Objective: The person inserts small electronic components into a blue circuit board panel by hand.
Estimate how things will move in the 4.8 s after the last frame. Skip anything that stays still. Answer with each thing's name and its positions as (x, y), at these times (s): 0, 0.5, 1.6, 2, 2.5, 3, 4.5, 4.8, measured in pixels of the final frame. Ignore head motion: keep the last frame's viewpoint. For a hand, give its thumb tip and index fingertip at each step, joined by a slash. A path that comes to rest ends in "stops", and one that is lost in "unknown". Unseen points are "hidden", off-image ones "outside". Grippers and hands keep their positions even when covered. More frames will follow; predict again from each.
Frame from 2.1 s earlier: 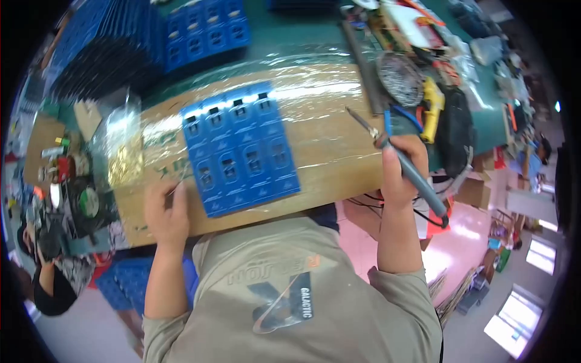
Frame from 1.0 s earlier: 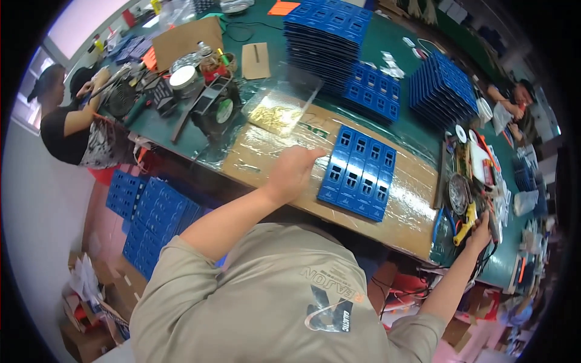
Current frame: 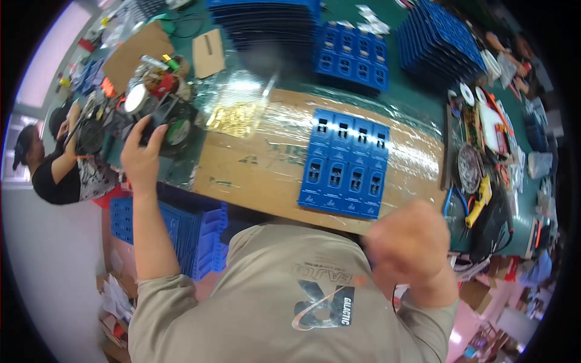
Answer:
left hand: (162, 127)/(147, 119) (170, 132)/(154, 115) (293, 149)/(300, 147) (301, 151)/(302, 151) (301, 150)/(302, 150) (302, 149)/(304, 148) (301, 148)/(306, 142) (304, 149)/(309, 139)
right hand: (371, 255)/(368, 242) (245, 292)/(210, 284) (394, 171)/(387, 166) (395, 172)/(387, 167) (395, 171)/(386, 171) (394, 163)/(385, 168) (389, 170)/(386, 154) (389, 173)/(388, 152)

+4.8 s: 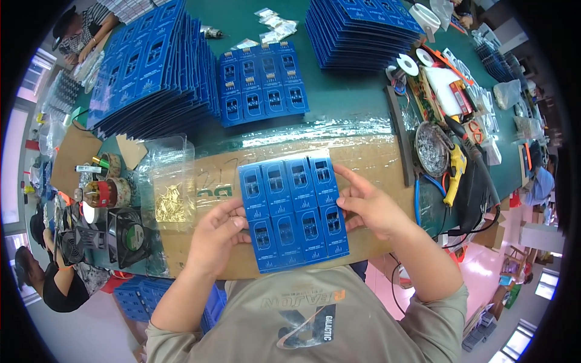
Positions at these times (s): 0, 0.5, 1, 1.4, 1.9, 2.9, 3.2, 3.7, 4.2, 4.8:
blue circuit board panel: (293, 211) (288, 186) (315, 196) (353, 130) outside outside outside (371, 7) stops
left hand: (241, 218)/(246, 200) (229, 207)/(225, 192) (244, 218)/(247, 225) (269, 220)/(265, 223) (237, 209)/(233, 208) (242, 207)/(239, 205) (241, 206)/(239, 204) (233, 209)/(231, 204) stops
right hand: (339, 203)/(334, 173) (368, 183)/(358, 166) (405, 230)/(360, 215) (424, 179)/(402, 168) (437, 25)/(432, 29) (408, 23)/(405, 29) (405, 21)/(398, 24) (308, 133)/(279, 122) outside outside

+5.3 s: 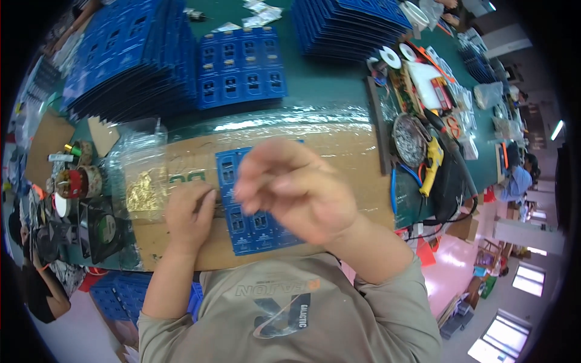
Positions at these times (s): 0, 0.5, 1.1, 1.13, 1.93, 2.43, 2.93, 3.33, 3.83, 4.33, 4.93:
blue circuit board panel: (241, 66) (241, 66) (241, 66) (241, 66) (235, 66) (255, 50) (259, 224) (265, 201) (266, 197) stops
left hand: (210, 194)/(208, 190) (208, 195)/(207, 189) (211, 193)/(209, 188) (211, 192)/(209, 187) (214, 191)/(211, 187) (211, 191)/(209, 187) (189, 187)/(218, 189) (220, 208)/(221, 206) (227, 206)/(223, 211) (226, 210)/(219, 212) (230, 209)/(221, 207)
right hand: (284, 196)/(248, 172) (306, 166)/(285, 133) (300, 86)/(295, 84) (299, 82)/(295, 82) (286, 85)/(289, 87) (313, 73)/(311, 70) (336, 184)/(341, 177) (315, 163)/(311, 152) (314, 164)/(306, 151) (317, 182)/(312, 161) (310, 197)/(313, 171)

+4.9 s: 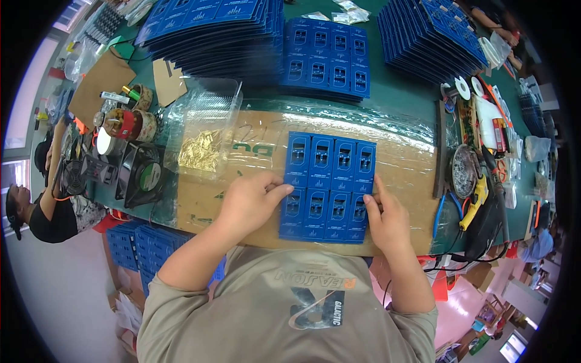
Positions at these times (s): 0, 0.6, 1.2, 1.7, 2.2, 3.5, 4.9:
bunch of small gold metal pins: hidden hidden hidden (213, 149) (207, 140) (326, 179) (321, 151)
left hand: (289, 190)/(279, 185) (232, 167)/(226, 157) (209, 153)/(205, 149) (205, 153)/(202, 149) (204, 143)/(200, 141) (327, 186)/(323, 189) (314, 144)/(319, 152)
right hand: (367, 200)/(375, 177) (338, 223)/(334, 199) (457, 344)/(408, 346) unknown

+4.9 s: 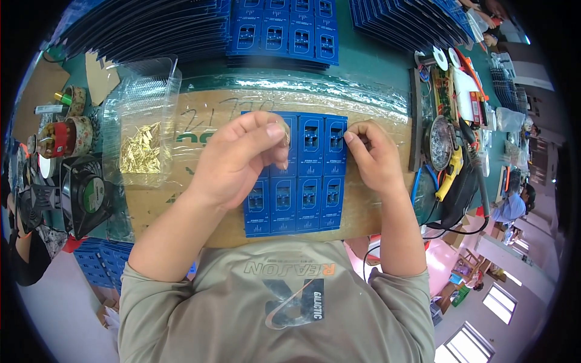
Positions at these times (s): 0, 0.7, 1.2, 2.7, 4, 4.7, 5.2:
bunch of small gold metal pins: (285, 134) (293, 139) (295, 139) (300, 146) hidden (300, 143) (302, 144)
left hand: (275, 127)/(282, 136) (287, 135)/(291, 139) (290, 139)/(293, 141) (296, 148)/(295, 148) unknown
right hand: (348, 138)/(349, 136) (322, 160)/(326, 140) (296, 162)/(303, 126) (311, 155)/(316, 122) (346, 149)/(344, 120) (341, 149)/(342, 124) (338, 136)/(338, 136)

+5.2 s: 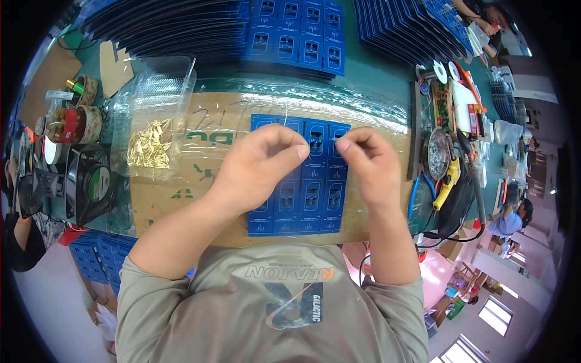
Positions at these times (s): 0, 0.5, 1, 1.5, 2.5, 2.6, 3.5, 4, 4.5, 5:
bunch of small gold metal pins: (308, 148) (307, 147) (307, 147) (305, 145) (306, 142) (306, 142) (303, 139) (311, 148) (309, 145) (315, 164)
right hand: (342, 142)/(341, 142) (350, 149)/(351, 147) (343, 147)/(346, 145) (341, 146)/(343, 142) (352, 137)/(351, 131) (350, 141)/(349, 138) (342, 146)/(344, 141) (315, 165)/(320, 140) (327, 166)/(326, 139) (325, 172)/(321, 157)

